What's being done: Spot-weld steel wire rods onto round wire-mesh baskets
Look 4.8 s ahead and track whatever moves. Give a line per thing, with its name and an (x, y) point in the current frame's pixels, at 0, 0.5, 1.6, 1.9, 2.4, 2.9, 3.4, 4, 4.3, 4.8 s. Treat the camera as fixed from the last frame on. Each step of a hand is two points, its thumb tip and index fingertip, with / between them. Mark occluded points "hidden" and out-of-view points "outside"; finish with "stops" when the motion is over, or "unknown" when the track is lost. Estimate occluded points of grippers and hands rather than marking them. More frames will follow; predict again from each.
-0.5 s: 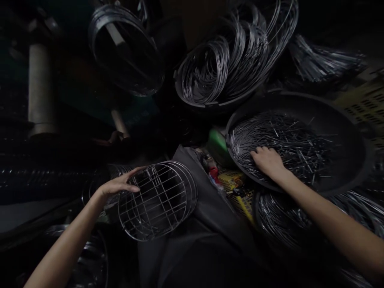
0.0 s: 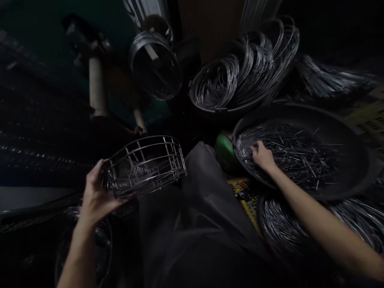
round wire-mesh basket: (144, 166) (170, 172) (155, 167) (148, 158) (143, 150) (142, 150) (141, 148) (137, 143) (141, 140) (139, 158)
short steel wire rods: (252, 149) hidden (153, 168) (145, 158) (141, 148) (140, 146) (135, 143) (139, 134) (168, 150) (168, 158)
left hand: (134, 193)/(102, 160) (164, 192)/(146, 168) (154, 183)/(142, 164) (149, 174)/(138, 156) (146, 165)/(134, 146) (144, 161)/(131, 142) (141, 154)/(128, 135) (138, 146)/(123, 126) (135, 159)/(110, 140) (140, 176)/(118, 154)

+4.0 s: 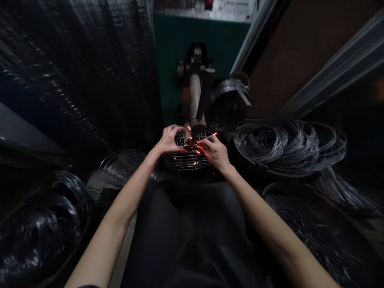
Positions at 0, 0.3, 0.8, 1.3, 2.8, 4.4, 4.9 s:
round wire-mesh basket: (188, 150) (190, 149) (190, 167) (195, 164) (193, 156) hidden (193, 180)
short steel wire rods: (197, 145) (222, 176) (218, 183) (194, 163) (200, 148) hidden hidden
left hand: (186, 153)/(183, 129) (174, 162)/(162, 133) (178, 184)/(172, 152) (186, 180)/(187, 155) (187, 161)/(185, 138) unknown
right hand: (200, 144)/(199, 144) (230, 170)/(222, 177) (221, 195)/(217, 187) (198, 178)/(190, 170) (201, 153)/(199, 152) (288, 222)/(285, 221) (276, 201)/(270, 200)

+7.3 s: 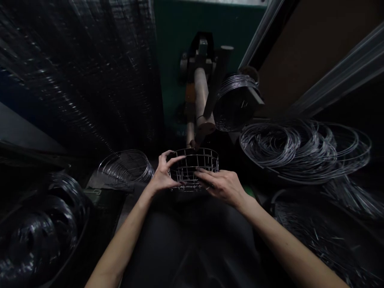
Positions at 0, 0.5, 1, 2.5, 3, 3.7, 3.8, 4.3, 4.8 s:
round wire-mesh basket: (193, 169) (192, 165) (192, 162) (188, 152) (189, 174) (190, 167) (190, 166) (189, 164) (188, 157)
short steel wire rods: (197, 163) (196, 158) (194, 153) (232, 210) (197, 178) (196, 161) (196, 160) (196, 154) (203, 147)
left hand: (184, 185)/(183, 158) (185, 177)/(183, 151) (185, 167)/(182, 143) (177, 169)/(158, 140) (186, 189)/(189, 163) (188, 181)/(190, 153) (188, 179)/(190, 151) (188, 172)/(189, 144) (188, 160)/(187, 134)
right hand: (201, 182)/(194, 175) (200, 173)/(193, 166) (199, 162)/(194, 155) (235, 213)/(230, 211) (196, 184)/(195, 180) (199, 176)/(193, 170) (198, 174)/(192, 168) (199, 164)/(193, 158) (203, 150)/(201, 149)

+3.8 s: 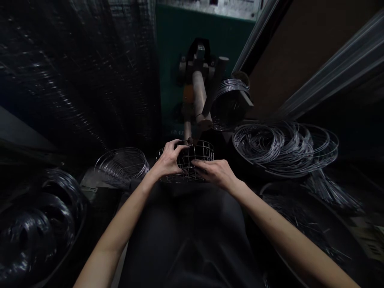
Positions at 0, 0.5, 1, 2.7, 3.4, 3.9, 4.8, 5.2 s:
round wire-mesh basket: (188, 161) (188, 160) (187, 153) (193, 173) (196, 170) (197, 165) (195, 158) (192, 152)
short steel wire rods: (194, 155) (194, 150) (200, 144) hidden hidden hidden hidden hidden
short steel wire rods: hidden hidden hidden (281, 214) (193, 169) (195, 164) (195, 152) (200, 149)
left hand: (186, 173)/(189, 148) (187, 167)/(187, 141) (187, 156)/(186, 132) (183, 185)/(179, 158) (186, 185)/(186, 163) (187, 179)/(188, 156) (186, 164)/(187, 142) (185, 157)/(185, 136)
right hand: (196, 168)/(191, 162) (197, 159)/(192, 154) (200, 147)/(198, 146) (263, 200)/(261, 203) (196, 185)/(190, 178) (200, 177)/(193, 173) (199, 160)/(192, 157) (202, 152)/(201, 152)

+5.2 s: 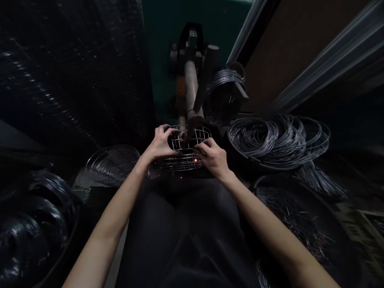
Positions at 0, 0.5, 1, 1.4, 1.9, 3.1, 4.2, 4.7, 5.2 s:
round wire-mesh basket: (186, 149) (185, 144) (177, 149) (183, 164) (188, 159) (187, 151) hidden hidden (192, 172)
short steel wire rods: (194, 146) (223, 162) (209, 173) (180, 167) (188, 155) (194, 147) hidden hidden hidden
left hand: (179, 154)/(178, 132) (170, 160)/(161, 126) (163, 167)/(148, 134) (177, 180)/(177, 153) (182, 175)/(181, 148) (182, 159)/(179, 134) unknown
right hand: (196, 149)/(195, 148) (233, 159)/(221, 162) (213, 187)/(209, 174) (181, 171)/(181, 166) (193, 169)/(185, 162) (195, 149)/(192, 149) (263, 205)/(267, 204) (270, 202)/(274, 204) (261, 188)/(260, 191)

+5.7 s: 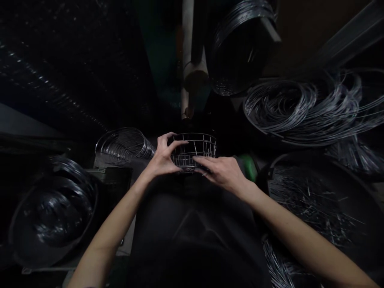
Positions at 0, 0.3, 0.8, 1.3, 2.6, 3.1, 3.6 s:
round wire-mesh basket: (193, 152) (189, 146) (188, 137) (187, 137) (184, 123) (180, 128) (186, 154)
short steel wire rods: (195, 150) (190, 142) (190, 133) (190, 128) (212, 115) (228, 178) (190, 159)
left hand: (188, 168)/(186, 143) (185, 162)/(178, 137) (184, 153)/(180, 127) (182, 150)/(179, 122) (176, 135)/(163, 97) (167, 139)/(146, 109) (187, 166)/(187, 143)
right hand: (198, 167)/(193, 158) (199, 156)/(188, 152) (196, 148)/(186, 145) (193, 144)/(186, 138) (219, 114)/(209, 118) (229, 177)/(226, 177) (191, 160)/(189, 158)

